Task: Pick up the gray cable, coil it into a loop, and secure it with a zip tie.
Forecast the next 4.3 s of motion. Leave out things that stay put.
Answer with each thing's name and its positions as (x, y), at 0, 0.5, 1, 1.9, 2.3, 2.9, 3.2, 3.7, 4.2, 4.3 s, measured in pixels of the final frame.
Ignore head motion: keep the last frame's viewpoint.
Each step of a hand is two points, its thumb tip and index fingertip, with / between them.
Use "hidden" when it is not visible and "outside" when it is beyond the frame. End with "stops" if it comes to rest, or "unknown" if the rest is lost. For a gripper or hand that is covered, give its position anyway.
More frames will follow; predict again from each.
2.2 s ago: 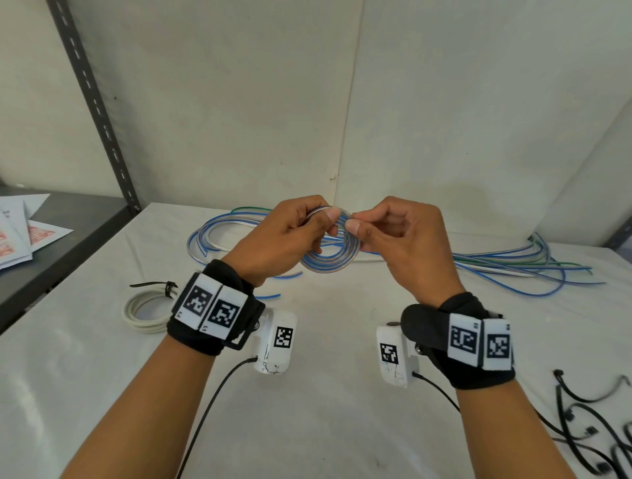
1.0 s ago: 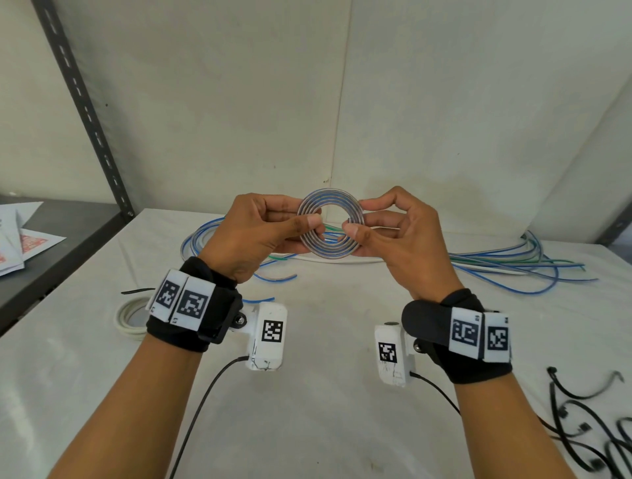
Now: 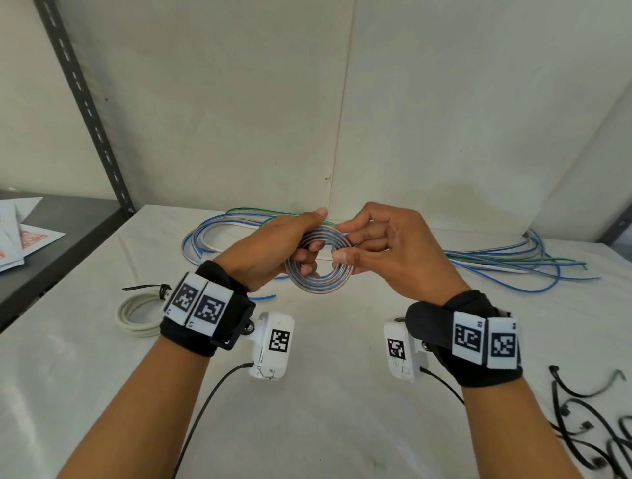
gray and blue cable coil: (320, 261) (316, 264) (322, 260) (382, 320) (369, 298) (326, 249) (310, 242) (304, 238) (314, 232) (318, 233)
black zip tie: hidden hidden hidden (519, 393) (515, 334) (351, 217) (330, 221) (323, 226) (331, 228) (335, 227)
left hand: (327, 208)/(314, 250) (318, 223)/(312, 242) (325, 221)/(311, 236) (397, 283)/(380, 296) (380, 260)/(361, 271) (319, 214)/(311, 233) (306, 209)/(308, 229) (303, 200)/(309, 209) (323, 201)/(322, 210) (324, 202)/(323, 211)
right hand: (335, 255)/(342, 236) (333, 258)/(338, 240) (337, 255)/(346, 238) (485, 368)/(518, 359) (495, 309)/(506, 319) (356, 211)/(358, 218) (333, 222)/(337, 223) (333, 224)/(329, 231) (340, 224)/(344, 244) (346, 220)/(350, 241)

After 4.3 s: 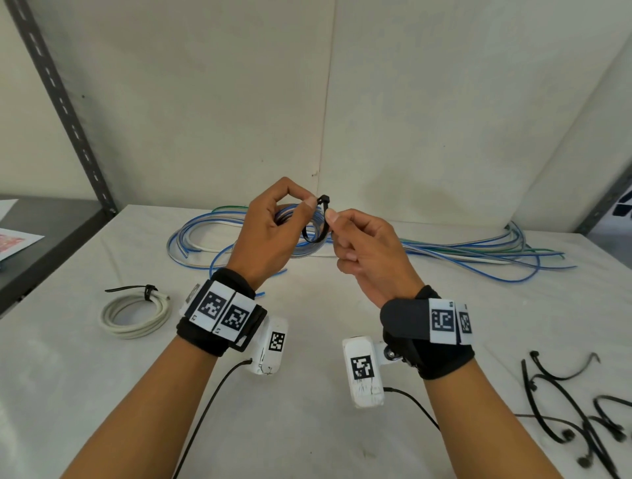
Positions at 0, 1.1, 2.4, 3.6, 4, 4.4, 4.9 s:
gray and blue cable coil: (303, 228) (329, 254) (322, 264) (309, 252) (292, 258) (296, 242) (319, 227)
black zip tie: (320, 222) (343, 243) (321, 231) (321, 215) (315, 224) (310, 209) (330, 207)
left hand: (309, 197)/(308, 207) (341, 221)/(335, 230) (322, 217)/(307, 232) (316, 194)/(317, 225) (317, 205)/(318, 232) (302, 188)/(290, 212) (317, 198)/(318, 213)
right hand: (330, 215)/(335, 236) (354, 209)/(350, 216) (337, 226)/(336, 225) (338, 215)/(342, 223) (327, 228)/(338, 235) (347, 198)/(348, 205) (334, 224)/(329, 224)

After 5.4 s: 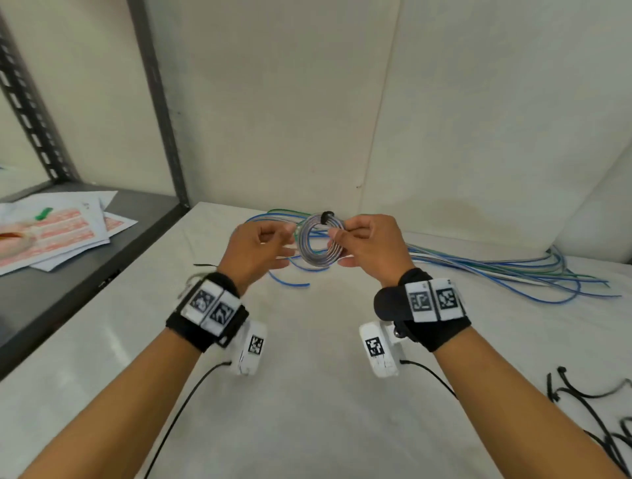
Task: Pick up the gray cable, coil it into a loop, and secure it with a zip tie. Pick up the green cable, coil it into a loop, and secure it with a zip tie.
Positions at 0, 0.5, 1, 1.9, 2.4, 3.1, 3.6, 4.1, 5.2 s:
gray and blue cable coil: (320, 240) (193, 311) (177, 294) (158, 285) stops
black zip tie: (326, 217) (186, 289) (182, 272) (164, 267) stops
green cable: (291, 212) (291, 212) (291, 212) (291, 212) (291, 212) (357, 197) (473, 197) (490, 189) (404, 188)
white cable coil: (196, 287) (196, 287) (212, 287) (189, 286) stops
left hand: (293, 230)/(295, 237) (209, 302)/(211, 295) (176, 285)/(170, 288) (117, 204)/(120, 208) (263, 244)/(267, 240) (317, 195)/(313, 191) (391, 166)/(398, 173) (339, 179)/(340, 205) (354, 197)/(363, 216)
right hand: (332, 231)/(336, 237) (252, 264)/(242, 263) (219, 282)/(235, 276) (268, 271)/(278, 260) (315, 257)/(315, 236) (321, 244)/(324, 240) (434, 236)/(440, 241) (513, 145)/(497, 144) (384, 215)/(378, 212)

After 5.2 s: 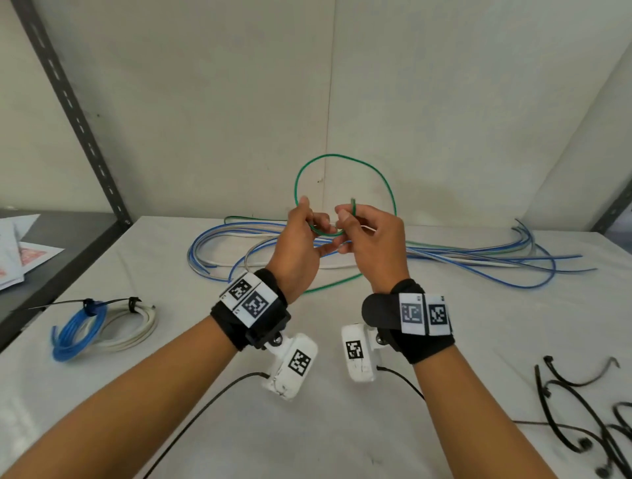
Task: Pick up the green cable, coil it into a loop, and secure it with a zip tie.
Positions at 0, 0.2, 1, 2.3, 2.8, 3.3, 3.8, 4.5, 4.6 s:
green cable: (344, 193) (332, 204) (337, 239) (334, 221) (321, 235) (327, 195) (326, 257) (300, 212) (305, 211)
left hand: (305, 198)/(317, 220) (299, 199)/(315, 211) (323, 230)/(329, 220) (321, 213)/(320, 204) (308, 223)/(308, 221) (304, 192)/(308, 191) (326, 219)/(320, 253) (274, 181)/(274, 207) (281, 185)/(282, 211)
right hand: (343, 214)/(336, 211) (355, 216)/(345, 200) (343, 222)/(337, 215) (350, 213)/(357, 214) (349, 220)/(346, 217) (344, 208)/(352, 204) (332, 239)/(331, 236) (316, 227)/(325, 224) (322, 223)/(331, 221)

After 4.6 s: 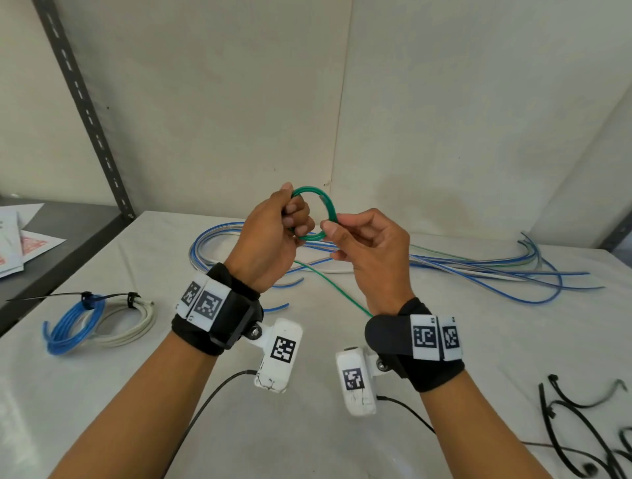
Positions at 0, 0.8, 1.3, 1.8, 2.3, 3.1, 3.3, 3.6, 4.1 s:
green cable: (311, 213) (328, 248) (324, 233) (326, 242) (318, 234) (323, 225) (318, 214) (326, 249) (310, 227)
left hand: (288, 186)/(289, 212) (323, 243)/(322, 237) (315, 223)/(314, 226) (317, 230)/(319, 229) (311, 222)/(314, 221) (309, 213)/(315, 209) (303, 204)/(309, 201) (313, 203)/(324, 245) (300, 195)/(292, 215)
right hand: (329, 227)/(338, 225) (343, 237)/(346, 232) (348, 220)/(350, 213) (342, 231)/(341, 220) (348, 225)/(348, 220) (349, 218)/(345, 214) (343, 220)/(340, 205) (342, 236)/(339, 232) (343, 218)/(336, 211)

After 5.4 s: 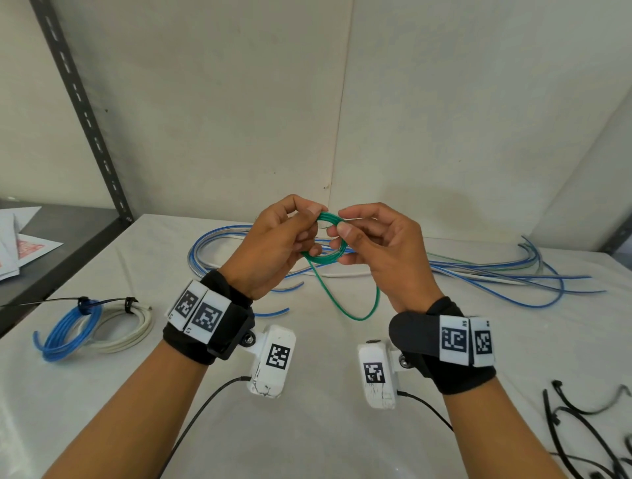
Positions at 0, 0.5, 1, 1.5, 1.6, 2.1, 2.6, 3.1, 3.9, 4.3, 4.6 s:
green cable: (324, 238) (308, 233) (307, 221) (319, 238) (320, 242) (308, 218) (315, 217) (318, 257) (332, 221) (325, 218) (325, 226)
left hand: (315, 208)/(326, 214) (302, 197)/(304, 224) (285, 184)/(297, 207) (311, 201)/(317, 229) (316, 209)/(317, 232) (298, 189)/(307, 211) (296, 185)/(312, 209) (316, 216)/(312, 252) (315, 200)/(327, 217) (312, 208)/(324, 207) (313, 215)/(322, 213)
right hand: (343, 227)/(342, 217) (335, 226)/(332, 218) (320, 238)/(332, 220) (327, 237)/(344, 231) (327, 242)/(345, 236) (339, 231)/(343, 226) (335, 229)/(346, 224) (332, 243)/(330, 236) (348, 218)/(353, 203) (348, 215)/(351, 204) (347, 220)/(351, 218)

